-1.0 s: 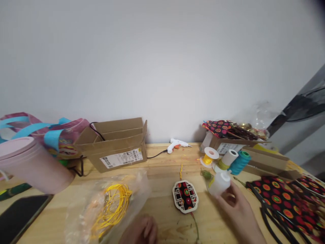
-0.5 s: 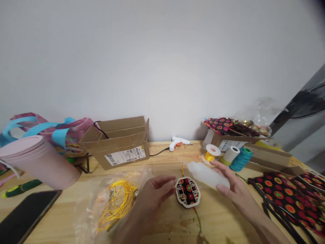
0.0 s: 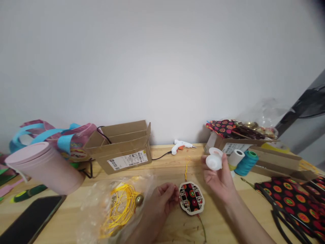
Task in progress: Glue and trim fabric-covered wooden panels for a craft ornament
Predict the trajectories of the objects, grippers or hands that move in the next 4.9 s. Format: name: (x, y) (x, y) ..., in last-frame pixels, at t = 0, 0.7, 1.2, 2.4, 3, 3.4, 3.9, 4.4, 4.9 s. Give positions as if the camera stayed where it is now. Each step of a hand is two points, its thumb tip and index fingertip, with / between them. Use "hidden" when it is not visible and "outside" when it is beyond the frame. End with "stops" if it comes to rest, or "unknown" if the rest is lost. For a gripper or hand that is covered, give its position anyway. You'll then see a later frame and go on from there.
white glue bottle with yellow label: (214, 160) (214, 168) (201, 169) (198, 172) (197, 172) (197, 172) (199, 172) (216, 162) (219, 162)
left hand: (176, 184)/(177, 191) (180, 187)/(181, 192) (186, 203)/(188, 206) (189, 205)/(193, 208) (191, 204)/(195, 206) (190, 205)/(194, 207) (190, 204)/(193, 206) (187, 201)/(189, 203) (187, 185)/(191, 186)
right hand: (223, 153)/(214, 153) (212, 166)/(207, 163) (192, 177)/(198, 172) (190, 180)/(196, 175) (189, 180)/(195, 175) (190, 180)/(196, 174) (191, 180)/(196, 171) (209, 165)/(213, 155) (213, 162)/(217, 153)

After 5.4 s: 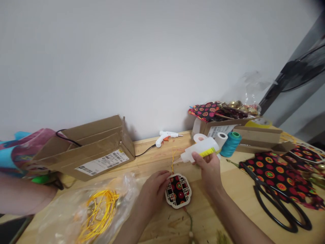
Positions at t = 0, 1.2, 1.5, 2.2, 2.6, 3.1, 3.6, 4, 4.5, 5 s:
white glue bottle with yellow label: (200, 150) (200, 150) (201, 150) (190, 157) (186, 161) (186, 160) (186, 159) (183, 155) (190, 154) (191, 165)
left hand: (169, 181)/(173, 175) (170, 198)/(170, 179) (171, 198)/(171, 178) (137, 238)/(141, 223) (98, 214)/(103, 214) (97, 218)/(103, 216) (98, 214)/(99, 217) (152, 203)/(149, 202) (161, 183)/(160, 181) (154, 180)/(154, 188)
right hand: (194, 151)/(200, 139) (194, 151)/(200, 140) (195, 150)/(200, 140) (194, 149)/(189, 152) (190, 157)/(187, 155) (189, 156)/(187, 155) (189, 155)/(187, 155) (185, 151)/(182, 149) (188, 157)/(187, 153) (181, 171)/(187, 156)

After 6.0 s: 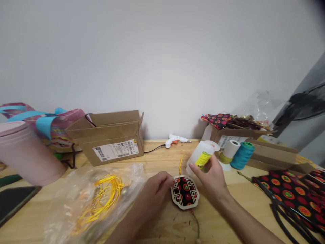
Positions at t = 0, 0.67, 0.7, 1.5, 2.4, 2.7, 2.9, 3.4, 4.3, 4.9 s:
white glue bottle with yellow label: (201, 157) (207, 158) (207, 158) (198, 161) (190, 166) (194, 163) (192, 164) (193, 163) (189, 165) (197, 161)
left hand: (173, 176)/(175, 186) (176, 180)/(176, 186) (176, 180)/(176, 186) (177, 182)/(178, 187) (180, 195)/(183, 200) (180, 196)/(183, 200) (180, 196)/(183, 199) (180, 196)/(183, 201) (180, 197)/(184, 200) (183, 204)/(186, 210)
right hand: (190, 162)/(197, 154) (194, 163)/(202, 156) (194, 162)/(202, 156) (187, 166)/(195, 159) (181, 176)/(188, 163) (184, 173)/(192, 163) (182, 174)/(190, 165) (182, 173)/(190, 164) (180, 177)/(187, 163) (185, 171)/(193, 162)

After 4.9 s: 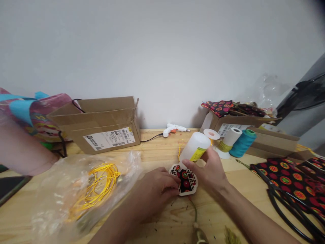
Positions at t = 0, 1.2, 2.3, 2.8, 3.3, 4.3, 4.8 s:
white glue bottle with yellow label: (195, 148) (188, 153) (207, 140) (211, 139) stops
left hand: (180, 191)/(183, 196) (180, 190)/(183, 195) (179, 169)/(183, 172) (177, 169)/(182, 168) (176, 180)/(180, 172) (177, 183)/(182, 172) (177, 185)/(182, 173)
right hand: (183, 159)/(191, 150) (178, 166)/(185, 152) (198, 143)/(204, 140) (203, 141)/(208, 137) stops

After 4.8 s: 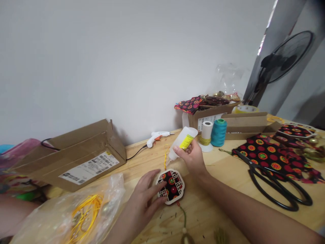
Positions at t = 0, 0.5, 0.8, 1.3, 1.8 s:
white glue bottle with yellow label: (183, 142) (178, 144) (189, 136) (210, 173) (208, 175)
left hand: (164, 196)/(168, 182) (139, 182)/(140, 167) (128, 181)/(129, 166) (158, 202)/(152, 169) (164, 213)/(160, 173)
right hand: (174, 146)/(181, 139) (178, 139)/(177, 141) (194, 124)/(185, 138) (209, 156)/(206, 173) (209, 152)/(215, 167)

